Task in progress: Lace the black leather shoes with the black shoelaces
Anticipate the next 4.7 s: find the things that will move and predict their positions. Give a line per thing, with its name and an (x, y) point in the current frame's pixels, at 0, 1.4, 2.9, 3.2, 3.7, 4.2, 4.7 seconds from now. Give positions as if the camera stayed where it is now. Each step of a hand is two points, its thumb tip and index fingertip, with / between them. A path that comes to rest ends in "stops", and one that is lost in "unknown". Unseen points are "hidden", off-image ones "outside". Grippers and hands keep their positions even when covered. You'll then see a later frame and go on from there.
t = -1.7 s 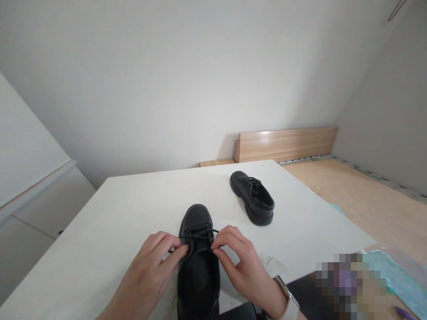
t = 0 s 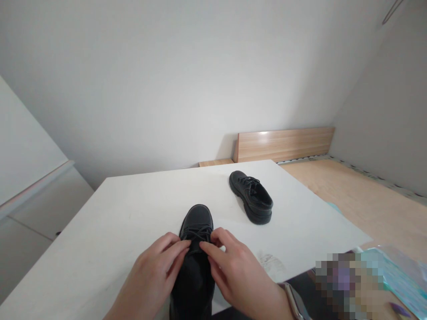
black shoelace: (197, 235) (200, 225) (198, 234) (198, 235) (203, 233) (202, 235) (204, 238)
left hand: (184, 248)/(195, 246) (193, 227)/(197, 228) (194, 237)/(198, 240) (188, 245)/(190, 248) (201, 237)/(202, 238) (197, 238)/(201, 240) (197, 243)/(198, 247)
right hand: (214, 259)/(198, 248) (207, 222)/(200, 222) (203, 231)/(203, 235) (211, 227)/(211, 233) (207, 243)/(204, 246) (210, 241)/(203, 239) (217, 252)/(207, 256)

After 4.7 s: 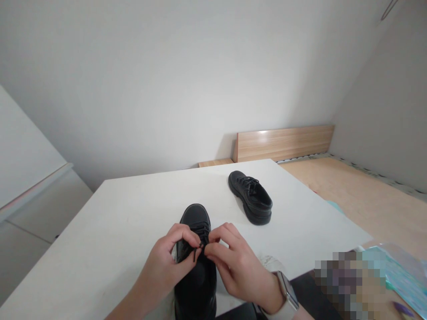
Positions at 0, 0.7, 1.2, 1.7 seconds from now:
left hand: (195, 246)/(196, 250) (196, 239)/(205, 244) (189, 242)/(201, 244) (185, 251)/(186, 250)
right hand: (215, 255)/(205, 259) (205, 235)/(194, 236) (205, 241)/(198, 242) (210, 241)/(205, 239)

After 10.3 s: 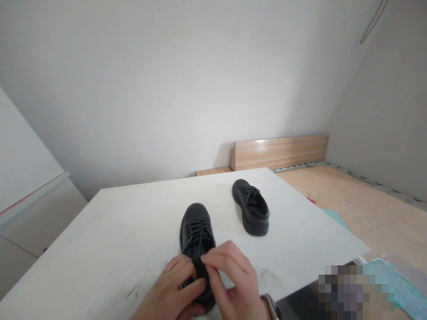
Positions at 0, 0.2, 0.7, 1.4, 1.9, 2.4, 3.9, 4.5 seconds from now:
black leather shoe: (205, 243) (194, 258) (190, 259) stops
black shoelace: (199, 231) (193, 236) (191, 235) (192, 237) (191, 236) (189, 236) (191, 242) (190, 239)
right hand: (207, 272)/(196, 266) (206, 251)/(197, 240) (199, 244)/(190, 245) (204, 243)/(195, 236) (203, 234)/(201, 233) (205, 226)/(204, 229) (204, 237)/(199, 235) (202, 228)/(203, 226)

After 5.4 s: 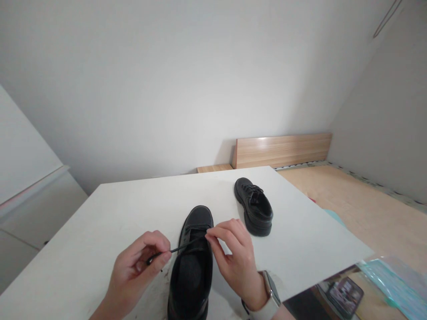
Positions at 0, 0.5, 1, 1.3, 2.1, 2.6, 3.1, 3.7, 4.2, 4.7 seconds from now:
black shoelace: (189, 244) (198, 236) (198, 238) (198, 237) (192, 242) (190, 244) (190, 245) (190, 229) (187, 236) (194, 255)
left hand: (167, 250)/(163, 254) (191, 270)/(198, 259) (192, 266)/(201, 272) (189, 262)/(196, 271) (181, 237)/(184, 230) (178, 234)/(179, 237) (172, 235)/(167, 232) (164, 233)/(162, 235) unknown
right hand: (211, 235)/(206, 236) (213, 251)/(206, 243) (221, 240)/(210, 234) (210, 234)/(206, 230) (205, 225)/(203, 227) (203, 227)/(204, 217) (214, 230)/(205, 222) (221, 216)/(221, 219) (213, 235)/(210, 244) (194, 221)/(194, 225)

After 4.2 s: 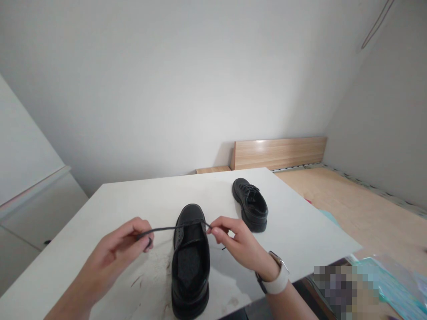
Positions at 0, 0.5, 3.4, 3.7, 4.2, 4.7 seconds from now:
black shoelace: (189, 225) (195, 244) (112, 271) (109, 274) (90, 285) (90, 285)
right hand: (212, 226)/(209, 235) (194, 217)/(194, 220) (193, 258)/(193, 231) (190, 238)/(190, 231) (192, 215)/(190, 208) (185, 276)/(190, 263)

